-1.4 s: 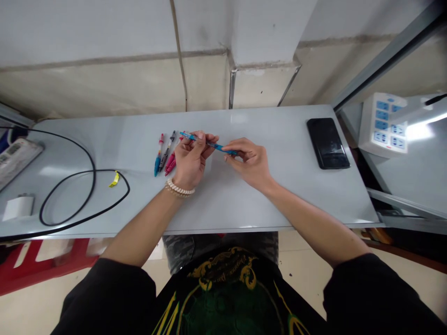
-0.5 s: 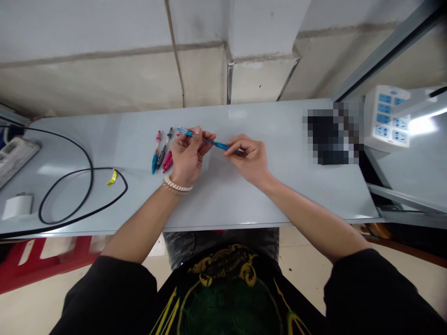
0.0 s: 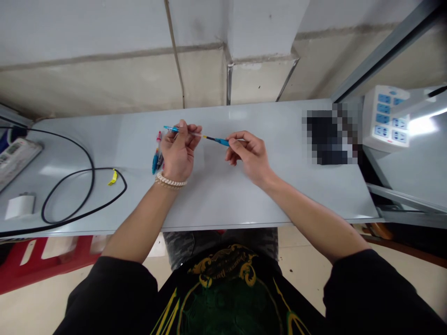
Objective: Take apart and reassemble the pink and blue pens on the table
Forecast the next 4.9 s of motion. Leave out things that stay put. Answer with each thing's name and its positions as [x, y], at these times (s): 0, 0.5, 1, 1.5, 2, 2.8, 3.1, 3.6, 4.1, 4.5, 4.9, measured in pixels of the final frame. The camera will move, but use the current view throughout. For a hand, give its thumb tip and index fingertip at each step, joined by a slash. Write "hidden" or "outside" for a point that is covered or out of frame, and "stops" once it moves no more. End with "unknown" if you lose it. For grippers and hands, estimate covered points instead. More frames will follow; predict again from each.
blue gel pen: [207, 138] [205, 134] [213, 134] [206, 139] [198, 142] [205, 142] [208, 144] stops
left hand: [186, 115]/[187, 127] [177, 114]/[182, 124] [188, 118]/[191, 128] [182, 119]/[190, 128] [174, 113]/[181, 124] [201, 122]/[198, 131] [205, 123]/[202, 132] stops
right hand: [226, 134]/[228, 142] [222, 142]/[221, 144] [221, 143]/[217, 150] [213, 152]/[216, 156] [212, 155]/[217, 159] [216, 149]/[221, 149] [218, 152]/[218, 150] [217, 150]/[219, 151] [215, 151]/[219, 152] [214, 152]/[219, 152] [212, 156]/[219, 158]

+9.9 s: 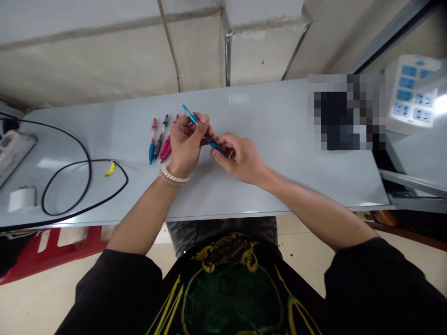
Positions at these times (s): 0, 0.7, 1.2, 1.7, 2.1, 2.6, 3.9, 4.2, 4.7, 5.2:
left hand: [210, 114]/[205, 121] [211, 115]/[207, 123] [214, 117]/[207, 124] [215, 118]/[207, 124] [217, 118]/[208, 125] [218, 118]/[208, 125] [216, 119]/[208, 127] [220, 116]/[210, 125] [216, 113]/[208, 129] [212, 114]/[207, 130]

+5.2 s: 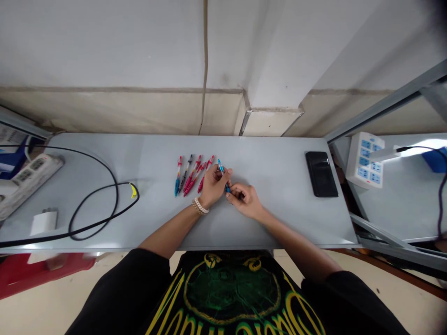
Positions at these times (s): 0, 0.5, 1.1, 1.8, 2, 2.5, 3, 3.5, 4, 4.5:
blue gel pen: [224, 178] [223, 175] [226, 173] [227, 173] [228, 173] [226, 172] [227, 174] [233, 178] [221, 182] [221, 184]
left hand: [236, 169]/[227, 174] [232, 168]/[228, 174] [229, 168]/[226, 166] [226, 166]/[223, 167] [228, 167]/[224, 167] [228, 168]/[224, 168] [229, 170]/[225, 171] [217, 159]/[222, 170] [203, 159]/[204, 176] [204, 161]/[204, 177]
right hand: [225, 194]/[230, 198] [227, 192]/[231, 194] [235, 182]/[233, 181] [235, 180]/[235, 179] [235, 180]/[234, 179] [234, 181]/[234, 177] [235, 182]/[232, 182] [233, 183]/[232, 181] [238, 177]/[240, 180] [239, 177]/[239, 182]

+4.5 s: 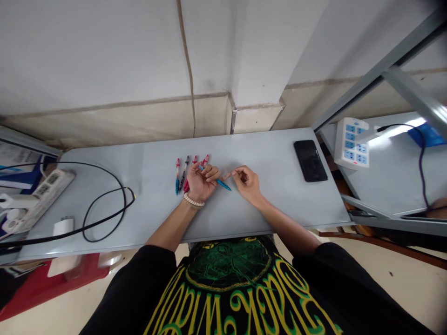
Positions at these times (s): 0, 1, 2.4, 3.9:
blue gel pen: [217, 180] [228, 171] [213, 179] hidden
bunch of pink, teal and black pens: [186, 173] [186, 173] [186, 173] [215, 169]
left hand: [199, 161]/[200, 174] [217, 190]/[212, 183] [178, 197]/[174, 192] [209, 177]/[207, 170]
right hand: [231, 171]/[233, 175] [223, 183]/[229, 177] [208, 187]/[215, 182] [224, 182]/[222, 166]

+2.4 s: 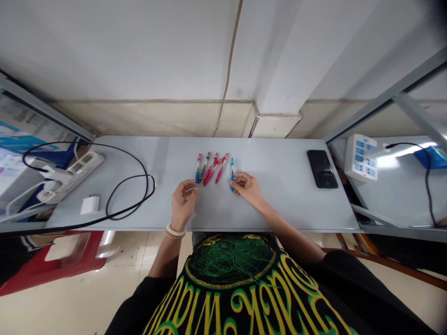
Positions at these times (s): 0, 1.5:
bunch of pink, teal and black pens: [210, 168] [234, 166]
left hand: [200, 187]/[195, 182] [227, 174]/[225, 167]
right hand: [228, 181]/[233, 178] [240, 180]/[239, 165]

